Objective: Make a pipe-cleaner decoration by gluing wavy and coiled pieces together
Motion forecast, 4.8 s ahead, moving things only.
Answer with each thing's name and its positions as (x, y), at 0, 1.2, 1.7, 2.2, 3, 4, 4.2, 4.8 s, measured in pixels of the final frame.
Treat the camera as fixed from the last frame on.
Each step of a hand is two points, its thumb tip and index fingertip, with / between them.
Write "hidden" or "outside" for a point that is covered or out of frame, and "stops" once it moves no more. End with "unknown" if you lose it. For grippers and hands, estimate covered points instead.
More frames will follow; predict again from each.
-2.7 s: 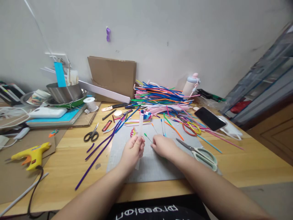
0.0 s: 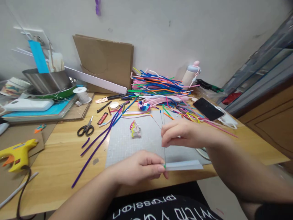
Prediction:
pair of translucent glue sticks: (167, 167) (154, 145) (158, 150) (156, 147) (164, 157) (152, 151) (152, 151) (150, 147)
green-tipped pipe cleaner wire: (165, 156) (155, 144) (157, 150) (157, 147) (164, 157) (155, 145) (156, 146) (155, 140)
left hand: (166, 165)/(169, 180) (156, 146)/(159, 154) (156, 153)/(153, 161) (158, 148)/(160, 157) (162, 161)/(163, 171) (155, 147)/(157, 157) (155, 148)/(157, 158) (155, 143)/(156, 152)
right hand: (166, 144)/(165, 151) (162, 145)/(160, 149) (169, 150)/(170, 153) (160, 147)/(161, 151) (165, 153)/(165, 155) (159, 147)/(160, 145) (159, 147)/(158, 145) (159, 144)/(154, 140)

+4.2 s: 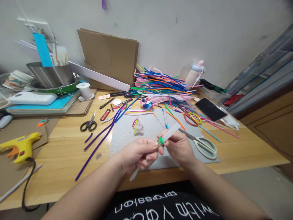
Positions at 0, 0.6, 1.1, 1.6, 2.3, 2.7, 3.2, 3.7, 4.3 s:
pair of translucent glue sticks: (156, 147) (153, 143) (154, 150) (153, 151) (137, 136) (139, 136) (153, 145) (154, 147) (155, 150)
green-tipped pipe cleaner wire: (161, 142) (159, 136) (160, 144) (162, 143) (159, 128) (148, 126) stops
left hand: (159, 144)/(161, 153) (159, 139)/(160, 148) (162, 148)/(165, 155) (158, 157)/(162, 159) (145, 131)/(144, 128) (146, 132)/(146, 129) (160, 142)/(162, 145) (157, 139)/(165, 146) (161, 143)/(162, 152)
right hand: (163, 143)/(162, 141) (162, 140)/(158, 136) (164, 141)/(163, 137) (157, 147)/(158, 144) (157, 132)/(154, 124) (164, 123)/(162, 120) (160, 128)/(155, 131) (163, 129)/(159, 133) (163, 130)/(160, 134)

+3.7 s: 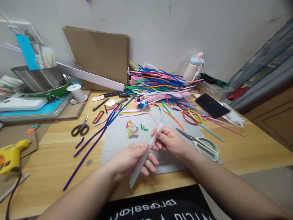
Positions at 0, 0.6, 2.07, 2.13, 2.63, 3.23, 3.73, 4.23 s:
pair of translucent glue sticks: (146, 153) (147, 157) (144, 155) (142, 159) (154, 143) (156, 142) (152, 155) (153, 154)
black pen: (100, 105) (100, 105) (100, 105) (100, 105) (100, 100) (147, 127) (154, 138) (153, 144)
left hand: (150, 144)/(159, 151) (154, 148)/(155, 158) (146, 156)/(146, 164) (136, 140)/(137, 147) (103, 104)/(101, 105) (149, 121)/(147, 124) (160, 138)/(156, 140) (159, 144)/(156, 148)
right hand: (155, 132)/(152, 136) (155, 134)/(154, 138) (151, 140)/(148, 146) (152, 137)/(148, 144) (161, 121)/(158, 130) (163, 118)/(160, 127) (160, 125)/(153, 129) (158, 131)/(152, 130)

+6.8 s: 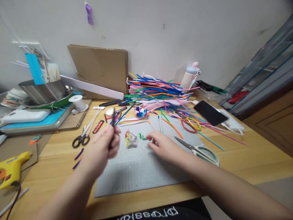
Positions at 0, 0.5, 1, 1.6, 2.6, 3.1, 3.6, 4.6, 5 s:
green-tipped pipe cleaner wire: (142, 137) (141, 144) (141, 154) (140, 153) (141, 144) (136, 138) (139, 146) (136, 146) (133, 147)
black pen: (112, 127) (131, 142) (135, 144) (132, 145) (121, 138) (117, 135) (123, 138) (116, 136) (109, 132)
left hand: (115, 125)/(119, 131) (140, 148)/(137, 145) (143, 151)/(141, 151) (142, 150)/(138, 151) (133, 144)/(129, 145) (127, 140)/(125, 140) (130, 143)/(130, 143) (124, 137)/(125, 140) (117, 139)/(116, 139)
right hand: (149, 143)/(145, 140) (141, 149)/(142, 148) (141, 159)/(145, 148) (140, 154)/(142, 154) (155, 144)/(157, 142) (143, 155)/(146, 155) (143, 146)/(147, 149) (145, 149)/(149, 154) (144, 152)/(147, 157)

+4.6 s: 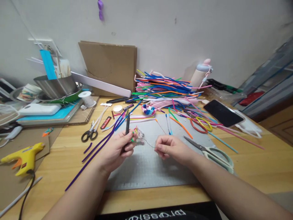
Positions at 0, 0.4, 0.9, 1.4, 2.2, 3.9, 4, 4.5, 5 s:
green-tipped pipe cleaner wire: (146, 142) (144, 142) (140, 145) (139, 141) (137, 151) (160, 118) stops
black pen: (127, 130) (120, 126) (113, 124) (107, 123) (99, 126) hidden hidden hidden hidden
left hand: (135, 132)/(136, 136) (128, 133)/(127, 133) (125, 127)/(122, 131) (121, 125)/(117, 129) (110, 124)/(112, 128) unknown
right hand: (155, 145)/(158, 151) (155, 148)/(156, 154) (150, 158)/(152, 163) (150, 155)/(152, 161) (155, 150)/(157, 158) (163, 130)/(160, 136) stops

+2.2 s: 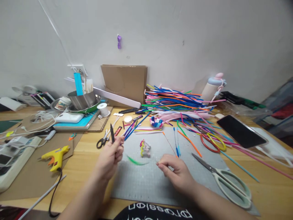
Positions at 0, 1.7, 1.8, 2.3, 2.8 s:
green-tipped pipe cleaner wire: (143, 164) (167, 134) stops
right hand: (159, 165)/(161, 174) (169, 146)/(166, 151) stops

